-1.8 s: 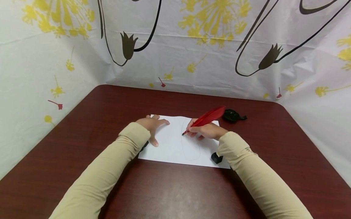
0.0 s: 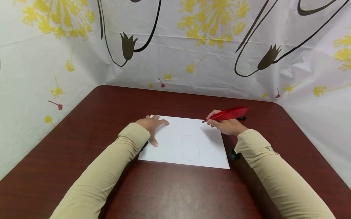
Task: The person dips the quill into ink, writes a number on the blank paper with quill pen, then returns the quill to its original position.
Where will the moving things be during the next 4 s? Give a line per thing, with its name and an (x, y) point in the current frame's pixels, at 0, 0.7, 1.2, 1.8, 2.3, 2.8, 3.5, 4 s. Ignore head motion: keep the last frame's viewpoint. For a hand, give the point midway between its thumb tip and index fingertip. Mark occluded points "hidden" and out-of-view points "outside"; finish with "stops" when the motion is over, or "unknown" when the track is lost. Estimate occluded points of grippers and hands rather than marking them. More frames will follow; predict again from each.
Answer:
red feather quill pen: (225, 115) (239, 114) (250, 115) (248, 123) (244, 128) (246, 132) stops
right hand: (211, 121) (226, 118) (235, 116) (242, 115) (245, 116) (246, 117) stops

